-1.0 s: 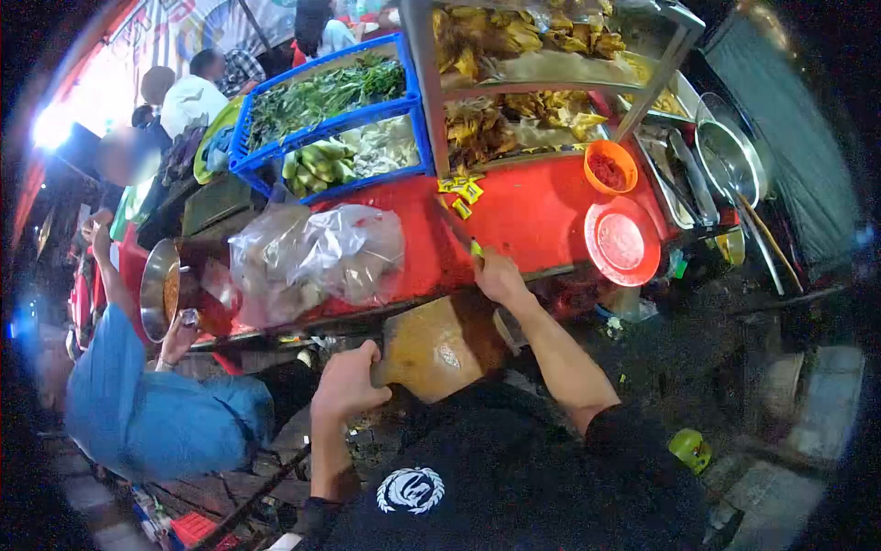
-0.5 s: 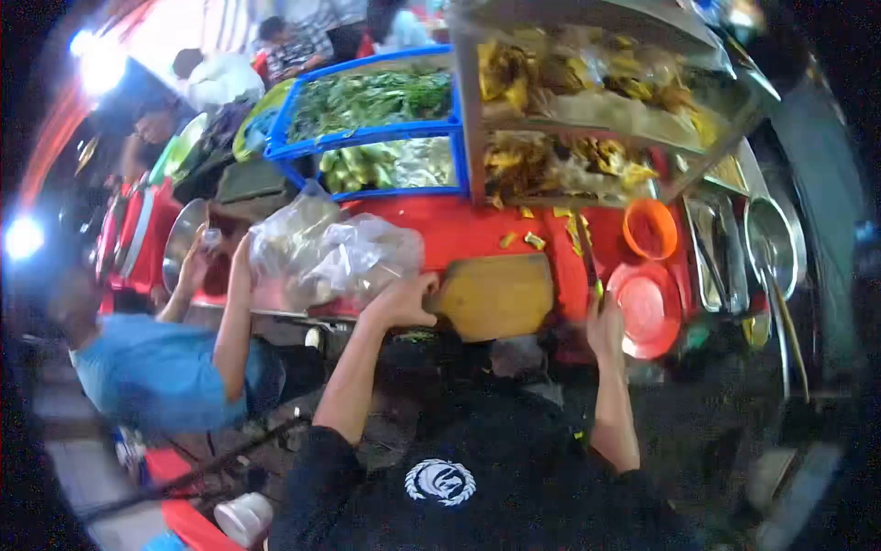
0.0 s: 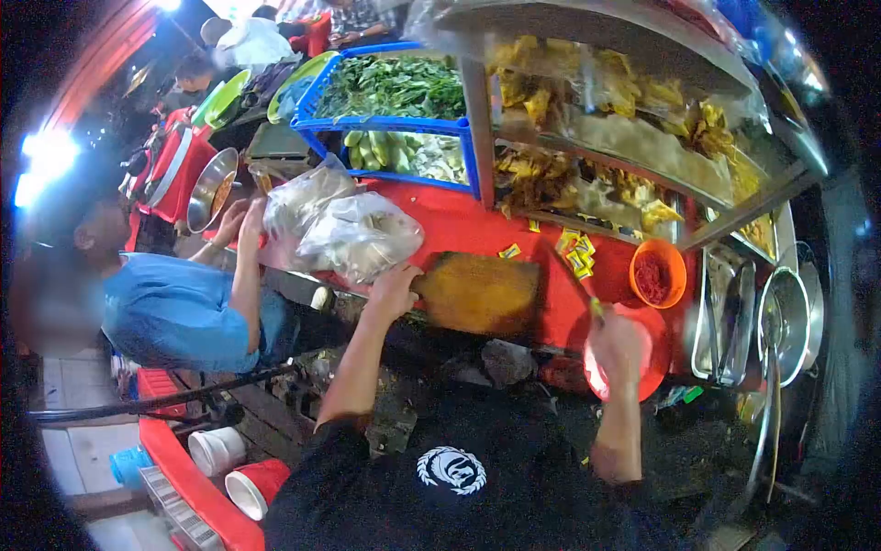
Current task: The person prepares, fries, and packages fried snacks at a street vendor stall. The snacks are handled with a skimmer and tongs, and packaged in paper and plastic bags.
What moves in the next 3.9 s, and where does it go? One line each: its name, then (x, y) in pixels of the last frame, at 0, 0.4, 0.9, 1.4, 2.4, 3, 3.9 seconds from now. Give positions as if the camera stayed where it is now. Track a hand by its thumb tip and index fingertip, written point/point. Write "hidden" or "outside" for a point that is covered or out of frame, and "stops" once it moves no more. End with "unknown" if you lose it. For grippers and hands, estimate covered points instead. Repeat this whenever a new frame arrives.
wooden cutting board: (478, 295) (472, 286) (495, 260) stops
kitchen knife with green-black handle: (581, 285) (549, 282) (571, 272) (590, 300) (548, 313) (565, 319) (534, 312)
pale green cucumber: hidden hidden hidden (368, 147) (517, 279) stops
left hand: (414, 296)/(419, 273) (414, 289)/(419, 265) (440, 263)/(442, 241) (382, 135)/(381, 129) (490, 283)/(512, 269) (495, 280)/(517, 272) (497, 281)/(524, 270)
right hand: (588, 315)/(594, 315) (576, 305)/(584, 295) (587, 302)/(597, 302) (586, 338)/(592, 336) (549, 354)/(563, 334) (552, 366)/(569, 337) (533, 369)/(544, 326)

